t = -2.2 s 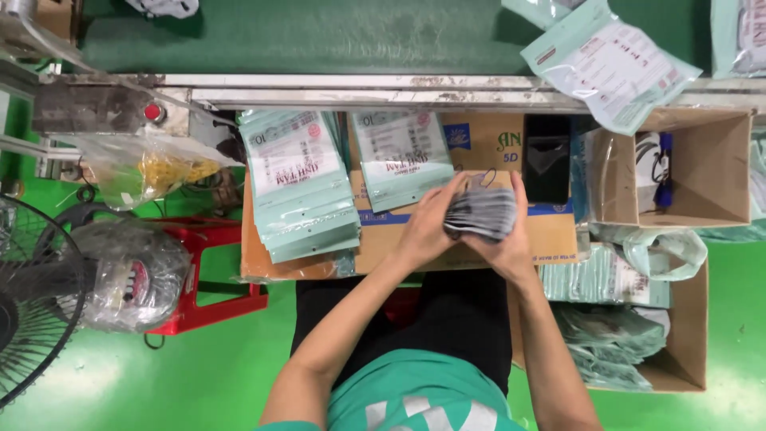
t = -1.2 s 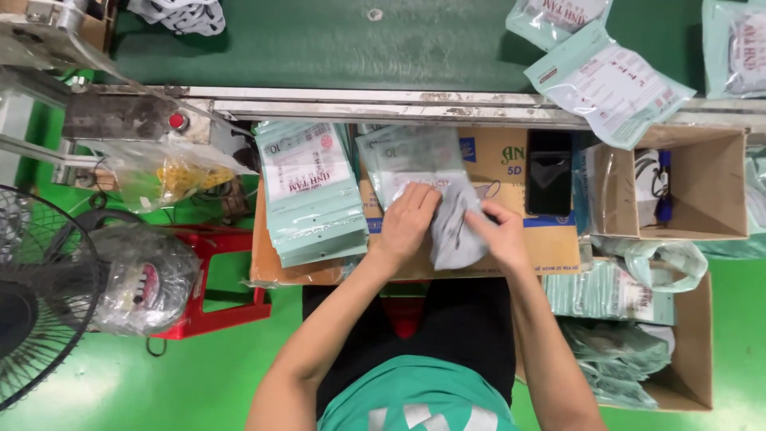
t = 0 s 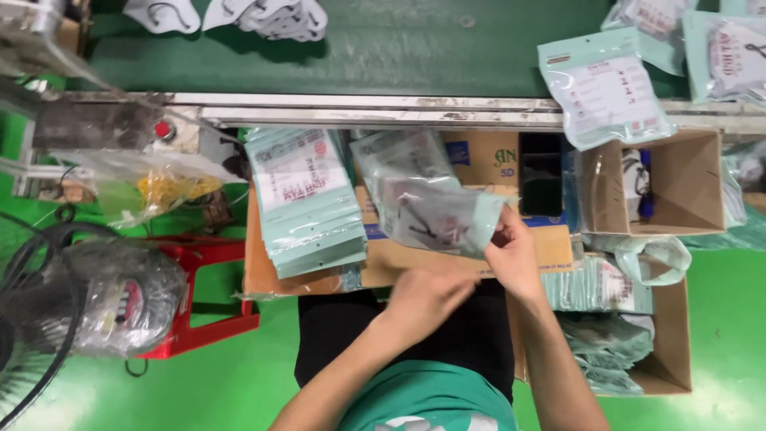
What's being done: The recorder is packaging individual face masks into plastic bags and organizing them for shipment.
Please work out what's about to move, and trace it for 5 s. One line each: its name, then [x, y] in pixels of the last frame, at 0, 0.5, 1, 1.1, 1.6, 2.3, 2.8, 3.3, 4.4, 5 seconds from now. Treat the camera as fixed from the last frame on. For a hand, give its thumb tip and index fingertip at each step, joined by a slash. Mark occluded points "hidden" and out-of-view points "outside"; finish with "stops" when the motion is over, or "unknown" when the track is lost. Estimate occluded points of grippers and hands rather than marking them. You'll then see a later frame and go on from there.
stack of grey face masks: [431, 218] [445, 251] [463, 257] [459, 257] hidden hidden hidden hidden hidden hidden
mint green plastic mask bag: [440, 218] [473, 229] [482, 237] [475, 240] [649, 69] stops
stack of grey face masks: [273, 18] [273, 18] [273, 18] [273, 18] [241, 13] [477, 205] [466, 229] [465, 225] [467, 232] [451, 212]
mint green plastic mask bag: [401, 158] [401, 158] [401, 158] [401, 158] [401, 158] [401, 158] [401, 158] [401, 158] [401, 158] [390, 170]
left hand: [466, 280]/[468, 271] [414, 223]/[414, 211] [437, 233]/[435, 224] [443, 237]/[441, 227] [310, 79]/outside [462, 248]/[450, 175] [464, 254]/[446, 190] [469, 256]/[441, 187] [468, 260]/[444, 198] [418, 208]/[417, 200]
right hand: [472, 232]/[474, 222] [501, 220]/[506, 203] [491, 220]/[495, 221] [477, 233]/[480, 228] [623, 140]/[645, 112] [473, 221]/[479, 185] [450, 256]/[507, 189] [459, 249]/[514, 188] [457, 257]/[505, 198] [473, 201]/[470, 190]

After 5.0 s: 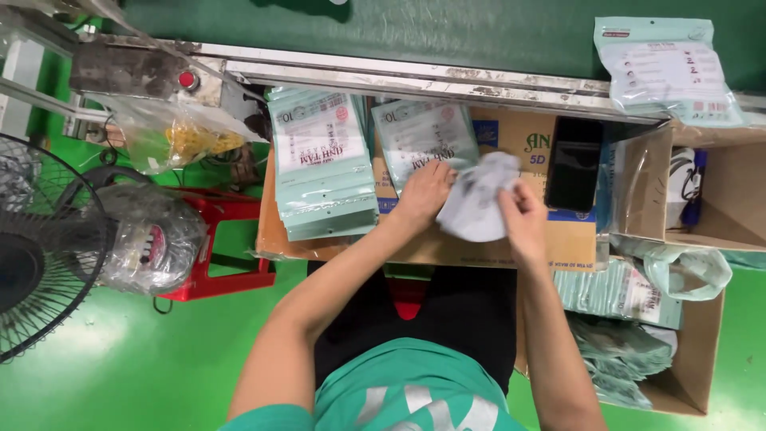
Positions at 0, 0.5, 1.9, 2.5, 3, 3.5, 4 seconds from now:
stack of grey face masks: [481, 198] [475, 202] hidden [481, 256] [519, 210] hidden hidden
mint green plastic mask bag: [425, 144] [458, 161] [474, 228] [486, 244] [538, 204] [763, 61] [763, 61]
stack of grey face masks: outside outside outside outside outside outside [515, 195]
left hand: [446, 190]/[447, 181] [462, 210]/[469, 198] [454, 232]/[456, 218] [457, 227]/[456, 219] [482, 192]/[475, 161] [340, 11]/outside [491, 246]/[483, 156]
right hand: [506, 191]/[504, 178] [485, 205]/[496, 200] [499, 235]/[506, 220] [528, 225]/[529, 220] [564, 208]/[574, 189] [528, 183]/[537, 160] [505, 217]/[529, 171]

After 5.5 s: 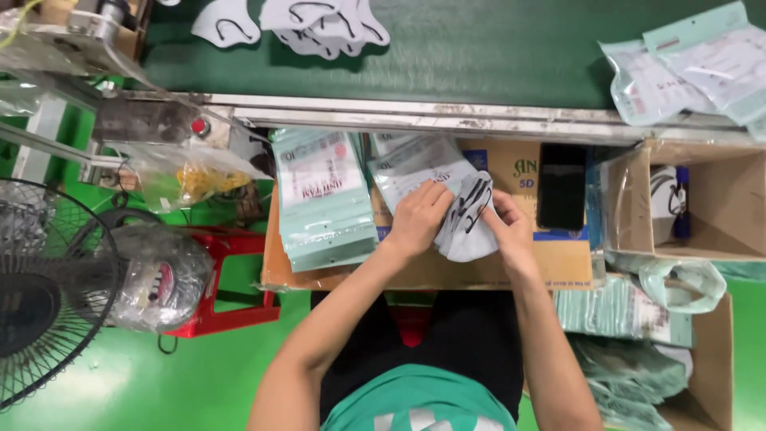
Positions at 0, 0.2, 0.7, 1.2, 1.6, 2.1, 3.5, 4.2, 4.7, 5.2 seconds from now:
stack of grey face masks: [467, 219] [466, 236] [453, 218] [463, 178] [469, 216] [481, 283] hidden hidden hidden hidden
mint green plastic mask bag: [419, 177] [432, 170] [432, 172] [461, 175] [461, 242] [490, 266] hidden hidden hidden hidden
stack of grey face masks: [226, 24] [226, 24] [226, 24] [226, 24] [226, 24] [226, 24] [226, 24] [226, 24] [226, 24] outside
filled mint green mask bag: [652, 84] [652, 84] [652, 84] [652, 84] [652, 84] [652, 84] outside hidden hidden hidden
left hand: [444, 204]/[447, 197] [446, 208]/[446, 201] [450, 219]/[437, 198] [485, 269]/[487, 261] [464, 236]/[462, 216] [442, 235]/[441, 228] [403, 229]/[403, 211] [425, 245]/[432, 228] [409, 159]/[417, 140] [284, 9]/outside
right hand: [484, 205]/[486, 190] [474, 222]/[479, 211] [474, 214]/[483, 197] [499, 215]/[497, 207] [486, 247]/[486, 234] [534, 225]/[534, 227] outside outside unknown

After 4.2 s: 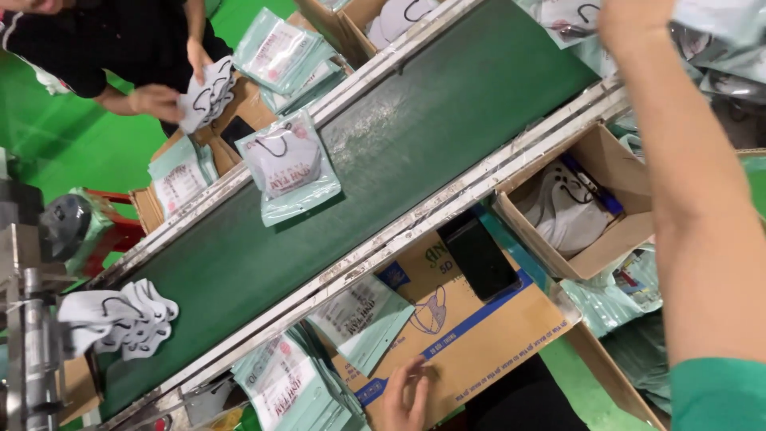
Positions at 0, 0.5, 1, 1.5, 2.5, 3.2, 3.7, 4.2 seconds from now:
stack of grey face masks: [126, 320] [126, 320] [170, 255] [239, 275] [358, 388] [417, 360] [412, 356] [419, 322]
left hand: [423, 380]/[419, 360] [340, 344]/[335, 326] [204, 273]/[177, 251] [262, 301]/[254, 277] [346, 381]/[366, 351] [442, 379]/[364, 335] [434, 370]/[383, 334] [391, 332]/[384, 324]

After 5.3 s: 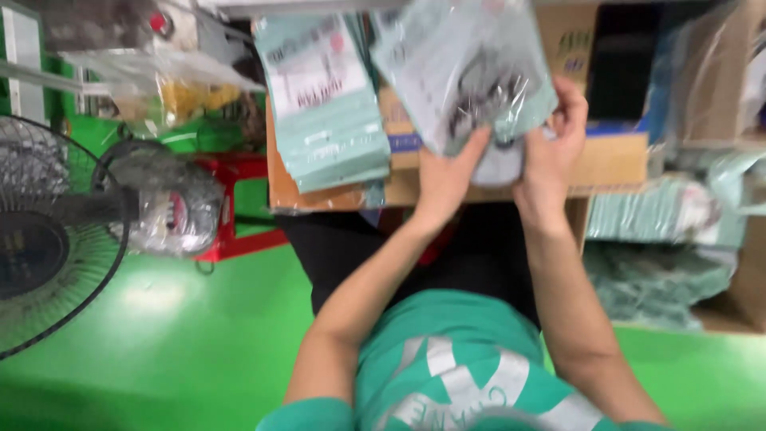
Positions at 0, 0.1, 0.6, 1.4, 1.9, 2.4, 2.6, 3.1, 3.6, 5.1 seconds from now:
stack of grey face masks: [491, 114] [463, 96] [454, 119] [476, 208] [476, 197] hidden hidden hidden hidden hidden
mint green plastic mask bag: [467, 72] [418, 73] [474, 115] [480, 191] [480, 181] hidden hidden hidden hidden hidden
stack of grey face masks: outside outside outside outside outside outside outside [538, 101] [518, 153] [497, 138]
mint green plastic mask bag: hidden hidden [416, 69] [416, 69] [416, 69] [416, 69] [416, 69] [416, 69] [416, 69] [475, 81]
left hand: [481, 129]/[457, 101] [451, 112]/[433, 94] [504, 228]/[506, 206] [426, 167]/[425, 161] [461, 177]/[457, 169] outside outside [512, 143]/[533, 59] [518, 194]/[499, 106] [441, 134]/[399, 101]
right hand: [518, 111]/[538, 92] [505, 125]/[504, 109] [508, 143]/[512, 135] [543, 143]/[543, 139] [506, 163]/[509, 159] outside [721, 48]/[751, 39] [525, 113]/[531, 66] [495, 188]/[570, 99] [536, 122]/[541, 124]

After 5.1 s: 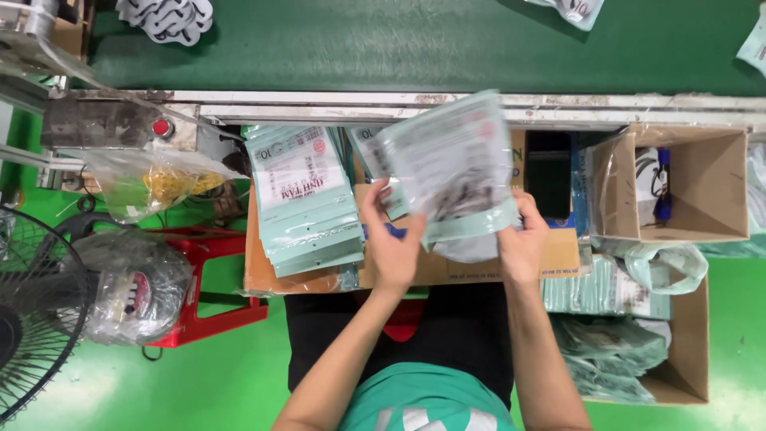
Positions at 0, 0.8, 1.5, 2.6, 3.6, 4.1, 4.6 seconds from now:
stack of grey face masks: [467, 215] [435, 214] [474, 261] hidden hidden hidden hidden
mint green plastic mask bag: [449, 170] [441, 215] [481, 242] hidden hidden hidden hidden
stack of grey face masks: [168, 18] [168, 18] [168, 18] outside [484, 239] [524, 214] [456, 222]
mint green plastic mask bag: [371, 156] [371, 156] [371, 156] [371, 156] [371, 156] [409, 169] [410, 174]
left hand: [421, 210]/[387, 181] [473, 263]/[474, 247] [440, 222]/[433, 225] [289, 36]/outside [476, 262]/[455, 186] [433, 204]/[435, 190] [431, 215]/[438, 199]
right hand: [496, 204]/[500, 207] [483, 230]/[485, 208] [532, 212]/[533, 210] [678, 209]/[697, 199] [472, 258]/[515, 196] [533, 210]/[526, 204] [468, 209]/[464, 199]

